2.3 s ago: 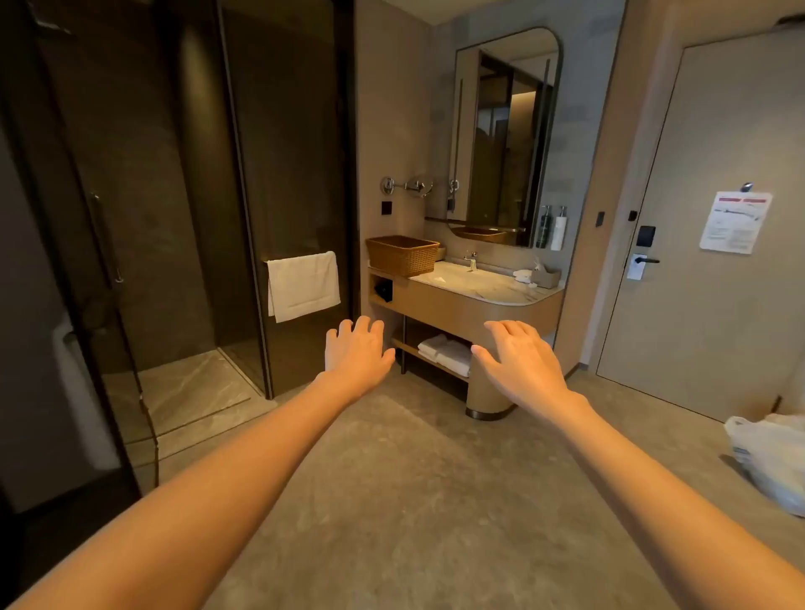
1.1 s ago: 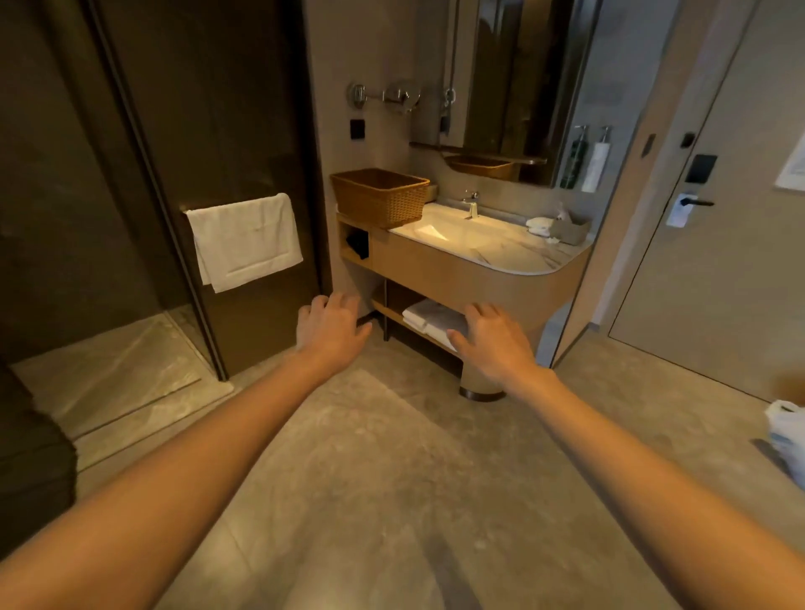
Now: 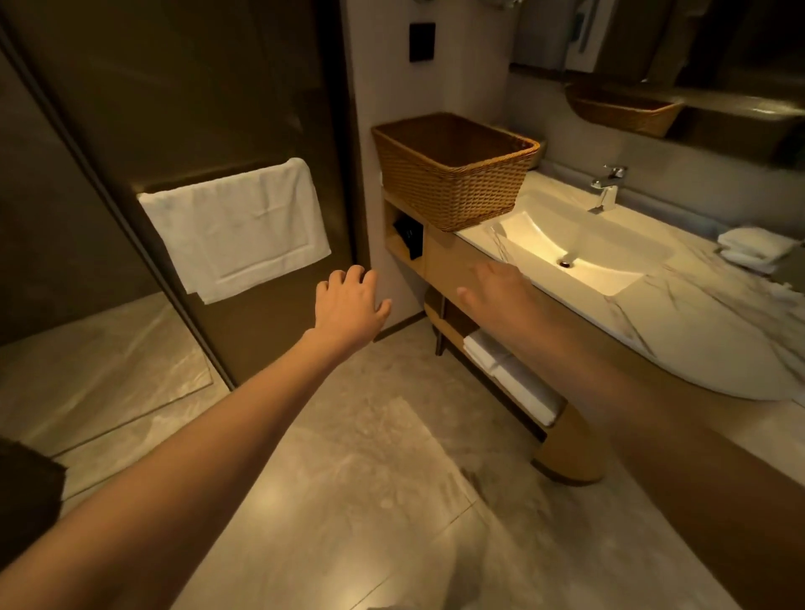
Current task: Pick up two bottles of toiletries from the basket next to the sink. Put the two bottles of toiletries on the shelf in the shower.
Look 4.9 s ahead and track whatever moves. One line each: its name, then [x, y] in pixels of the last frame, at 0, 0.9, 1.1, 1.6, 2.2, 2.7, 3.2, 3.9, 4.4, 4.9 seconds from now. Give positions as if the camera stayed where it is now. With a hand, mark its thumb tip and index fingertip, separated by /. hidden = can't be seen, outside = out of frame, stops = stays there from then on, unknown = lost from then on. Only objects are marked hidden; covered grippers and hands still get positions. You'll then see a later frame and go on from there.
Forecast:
dark green shampoo pump bottle: hidden [440, 178] [440, 178] [440, 178] [440, 178] [445, 183] [441, 185] [387, 50] [219, 127] [66, 234]
dark green body cleanser pump bottle: hidden [452, 171] [452, 171] [452, 171] [458, 180] [462, 132] [468, 132] [417, 30] [254, 96] [98, 191]
left hand: [389, 297]/[373, 271] [411, 176]/[400, 167] [414, 143]/[406, 136] [427, 138]/[422, 131] [427, 143]/[419, 138] [443, 165]/[427, 174] [448, 169]/[430, 176] [385, 48]/[361, 33] [218, 113]/[175, 96] [60, 210]/outside
right hand: [463, 288]/[473, 273] [462, 151]/[466, 144] [457, 130]/[462, 122] [443, 158]/[446, 149] [433, 173]/[441, 170] [454, 132]/[460, 121] [461, 127]/[467, 117] [404, 34]/[409, 10] [236, 93]/[230, 71] [73, 184]/[55, 162]

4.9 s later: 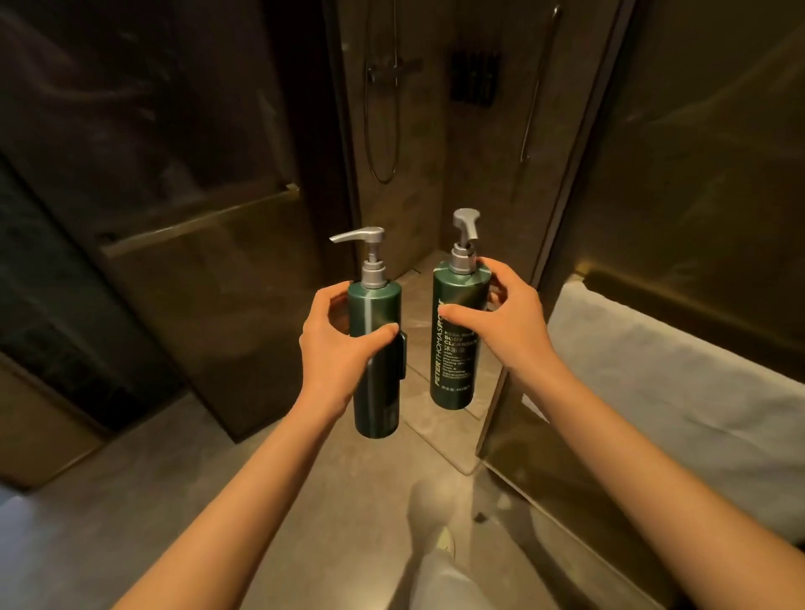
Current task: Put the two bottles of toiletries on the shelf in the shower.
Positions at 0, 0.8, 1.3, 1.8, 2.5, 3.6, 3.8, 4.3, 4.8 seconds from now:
dark green shampoo pump bottle: [376, 352] [381, 162] [406, 116] [425, 62] outside outside outside outside outside
dark green body cleanser pump bottle: [458, 331] [422, 152] [439, 110] [457, 53] outside outside stops
left hand: [396, 326]/[358, 282] [394, 155]/[373, 133] [417, 115]/[404, 97] [430, 58]/[413, 49] outside [329, 3]/outside [326, 3]/outside [306, 3]/outside [299, 3]/outside
right hand: [441, 305]/[467, 256] [416, 149]/[430, 126] [438, 109]/[453, 92] [451, 53]/[459, 36] outside outside [328, 4]/outside stops

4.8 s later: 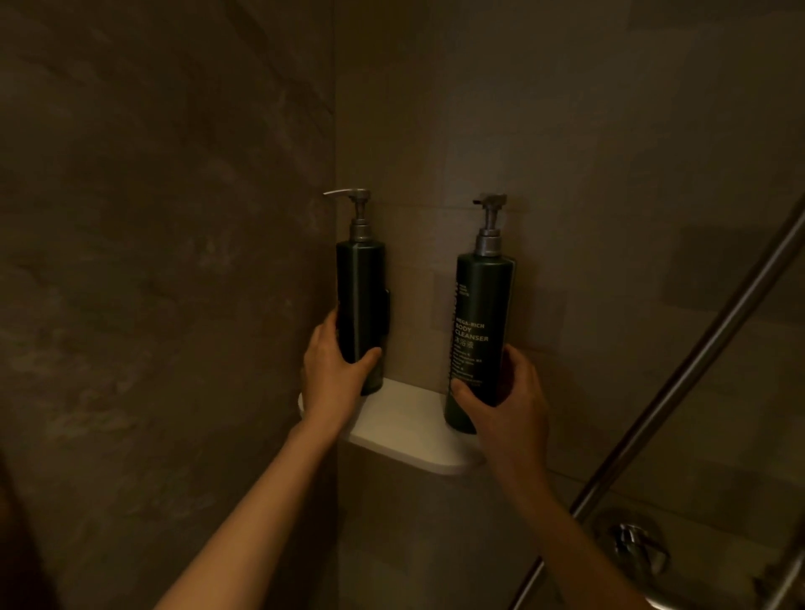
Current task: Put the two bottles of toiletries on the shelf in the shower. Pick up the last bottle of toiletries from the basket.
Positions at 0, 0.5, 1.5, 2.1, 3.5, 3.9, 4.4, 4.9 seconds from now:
dark green shampoo pump bottle: [361, 309] [360, 292] stops
left hand: [379, 349]/[342, 305] [387, 460]/[359, 408] unknown
right hand: [452, 382]/[496, 338] [471, 465]/[485, 415] outside outside unknown

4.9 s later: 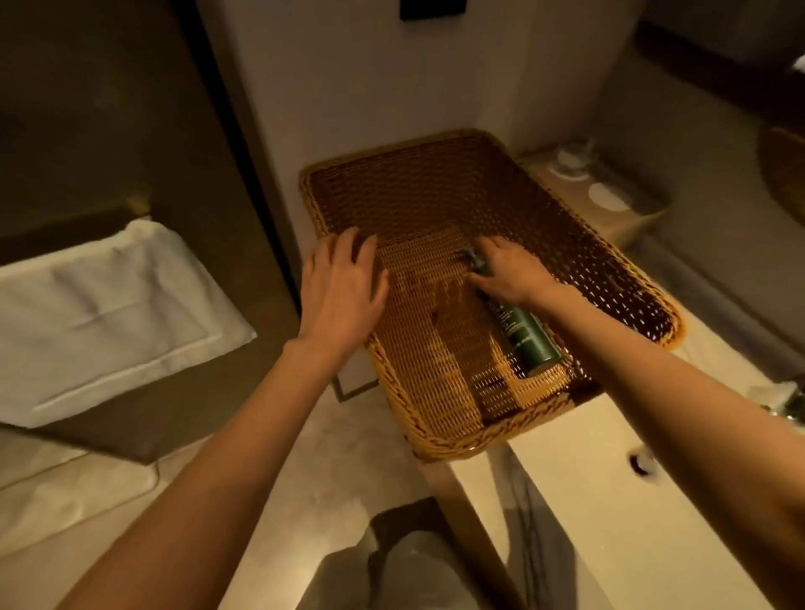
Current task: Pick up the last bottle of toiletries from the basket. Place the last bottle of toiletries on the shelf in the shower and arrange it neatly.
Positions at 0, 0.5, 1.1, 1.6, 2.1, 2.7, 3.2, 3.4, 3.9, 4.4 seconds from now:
dark green body cleanser pump bottle: [517, 321] [491, 297] outside outside outside outside outside outside outside hidden
left hand: [383, 270]/[368, 238] [390, 263]/[373, 236] [50, 282]/[80, 265] outside outside outside outside outside outside outside
right hand: [464, 275]/[475, 239] [452, 285]/[462, 264] outside outside outside outside outside outside outside unknown

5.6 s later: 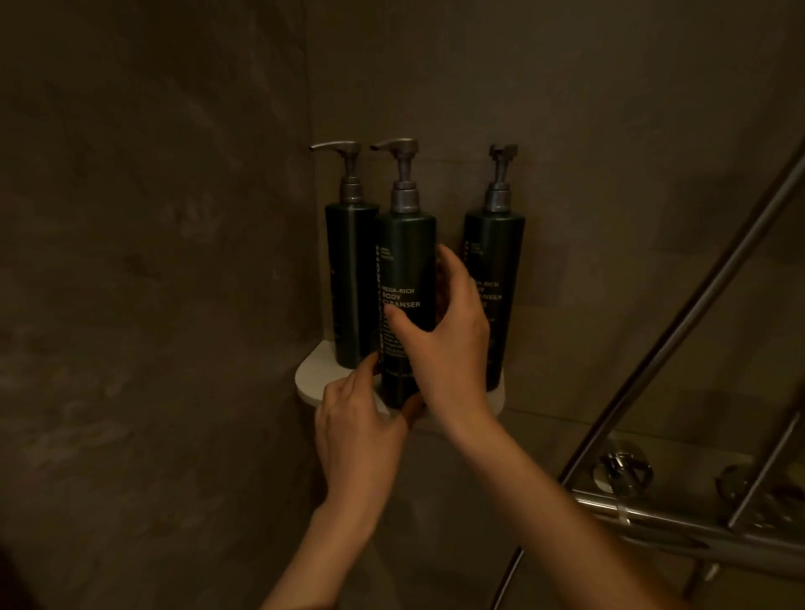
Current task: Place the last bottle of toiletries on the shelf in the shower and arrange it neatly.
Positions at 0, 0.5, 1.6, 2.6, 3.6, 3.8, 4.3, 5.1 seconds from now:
dark green body cleanser pump bottle: [406, 302] [415, 298] [410, 292] [406, 291] [407, 290] [413, 288] [421, 293] [425, 293]
left hand: [419, 395]/[378, 348] [403, 380]/[381, 332] [375, 322]/[334, 276] [369, 325]/[331, 281] [419, 326]/[381, 275] [427, 326]/[388, 278] [443, 331]/[398, 282] [441, 336]/[405, 283]
right hand: [388, 305]/[439, 241] [398, 304]/[449, 250] [380, 339]/[436, 285] [378, 335]/[430, 287] [454, 322]/[519, 278] [453, 326]/[502, 288] [451, 334]/[502, 298] [466, 344]/[508, 302]

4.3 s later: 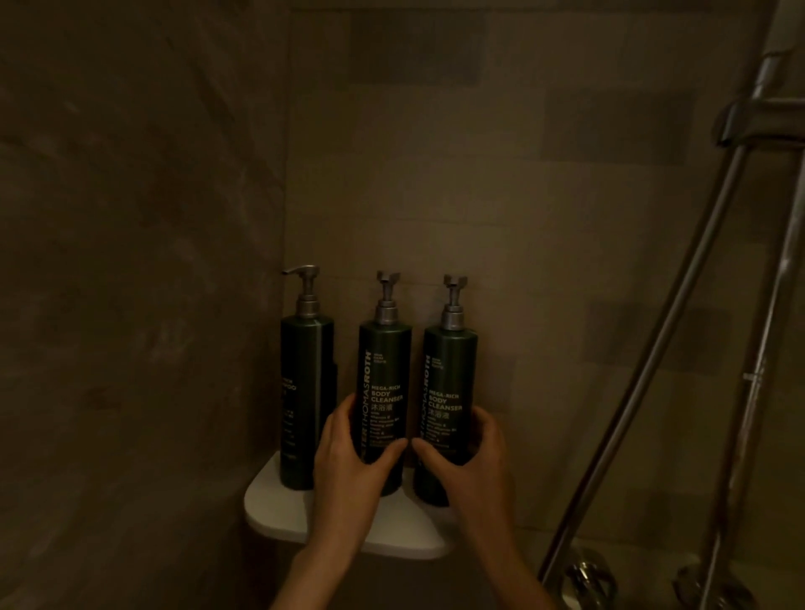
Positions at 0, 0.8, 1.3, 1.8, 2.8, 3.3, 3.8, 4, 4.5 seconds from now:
left hand: [404, 440]/[360, 389] [402, 445]/[366, 391] [406, 444]/[369, 392] [405, 444]/[366, 391] [335, 404]/[289, 364] [321, 411]/[294, 370] [329, 424]/[298, 378] stops
right hand: [412, 443]/[459, 404] [427, 452]/[464, 407] [425, 451]/[461, 408] [426, 452]/[462, 409] [356, 430]/[409, 375] [345, 432]/[403, 379] [346, 435]/[395, 385] stops

